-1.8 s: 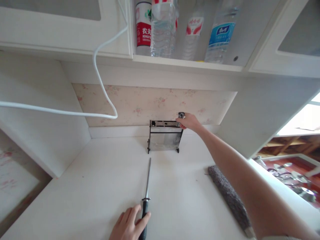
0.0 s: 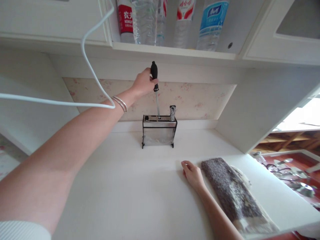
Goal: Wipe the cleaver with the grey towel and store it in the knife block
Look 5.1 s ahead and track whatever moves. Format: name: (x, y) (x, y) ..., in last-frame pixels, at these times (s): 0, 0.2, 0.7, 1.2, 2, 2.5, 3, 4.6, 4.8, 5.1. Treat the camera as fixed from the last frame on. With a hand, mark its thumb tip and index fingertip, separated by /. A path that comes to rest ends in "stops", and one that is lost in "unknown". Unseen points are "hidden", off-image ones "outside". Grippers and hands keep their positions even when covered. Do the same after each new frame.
cleaver with patterned handle: (173, 115) (173, 115) (173, 115) (173, 115) (173, 115) (173, 115) (173, 115) (202, 106) (209, 108) (210, 112)
honing steel with black handle: (156, 89) (162, 93) (161, 111) (160, 111) (160, 112) (161, 112) (160, 112) (189, 111) (196, 112) (198, 114)
black and steel knife block: (159, 131) (159, 131) (159, 131) (159, 131) (159, 131) (159, 131) (159, 131) (187, 125) (193, 126) (193, 129)
left hand: (158, 79)/(156, 75) (164, 85)/(161, 80) (163, 109)/(161, 105) (163, 111)/(159, 104) (164, 112)/(160, 105) (164, 113)/(159, 107) (165, 114)/(158, 108) unknown
right hand: (183, 163)/(181, 166) (183, 163)/(181, 166) (183, 162)/(181, 165) (183, 163)/(181, 166) (183, 163)/(181, 166) (183, 162)/(181, 165) (183, 163)/(181, 166) (201, 109)/(199, 112) (208, 111)/(206, 114) (207, 116)/(206, 116)

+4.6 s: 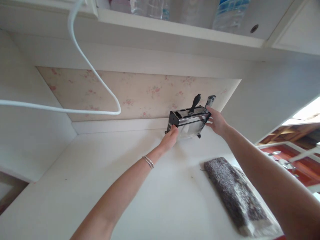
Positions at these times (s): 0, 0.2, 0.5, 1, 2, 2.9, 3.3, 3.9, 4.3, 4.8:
cleaver with patterned handle: (209, 104) (217, 106) (217, 110) stops
honing steel with black handle: (193, 109) (201, 110) stops
black and steel knife block: (189, 124) (196, 125) (196, 128) stops
right hand: (207, 107)/(204, 110) (214, 110)/(211, 112) (212, 115)/(211, 115) (212, 139)/(213, 133) (188, 181)/(185, 177) (131, 192)/(127, 195) stops

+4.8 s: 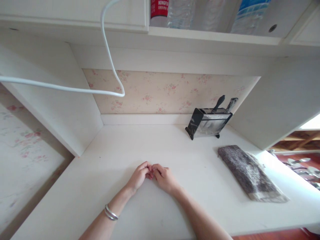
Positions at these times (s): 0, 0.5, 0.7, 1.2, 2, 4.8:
cleaver with patterned handle: (230, 105) (230, 105) (230, 105) (230, 105) (230, 105) (184, 105)
honing steel with black handle: (217, 107) (217, 107) (217, 107) (217, 107) (217, 107) (170, 106)
black and steel knife block: (209, 123) (209, 123) (209, 123) (209, 123) (209, 123) (168, 124)
left hand: (150, 171)/(151, 171) (150, 171)/(150, 171) (151, 171)/(150, 171) (150, 171)/(150, 172) (151, 171)/(150, 171) (159, 124)/(161, 113)
right hand: (154, 169)/(150, 172) (154, 169)/(150, 173) (154, 169)/(150, 173) (154, 169)/(150, 174) (153, 169)/(150, 174) (185, 113)/(182, 113)

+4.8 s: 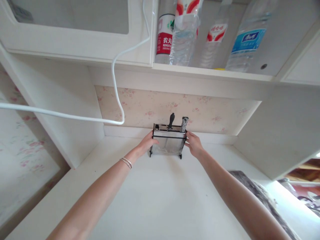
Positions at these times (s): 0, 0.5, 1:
honing steel with black handle: (170, 124) (170, 123) (173, 117)
left hand: (158, 142)/(162, 130) (164, 126)/(157, 120) (177, 118)/(175, 117)
right hand: (185, 133)/(183, 131) (183, 152)/(181, 152) (166, 181)/(163, 184)

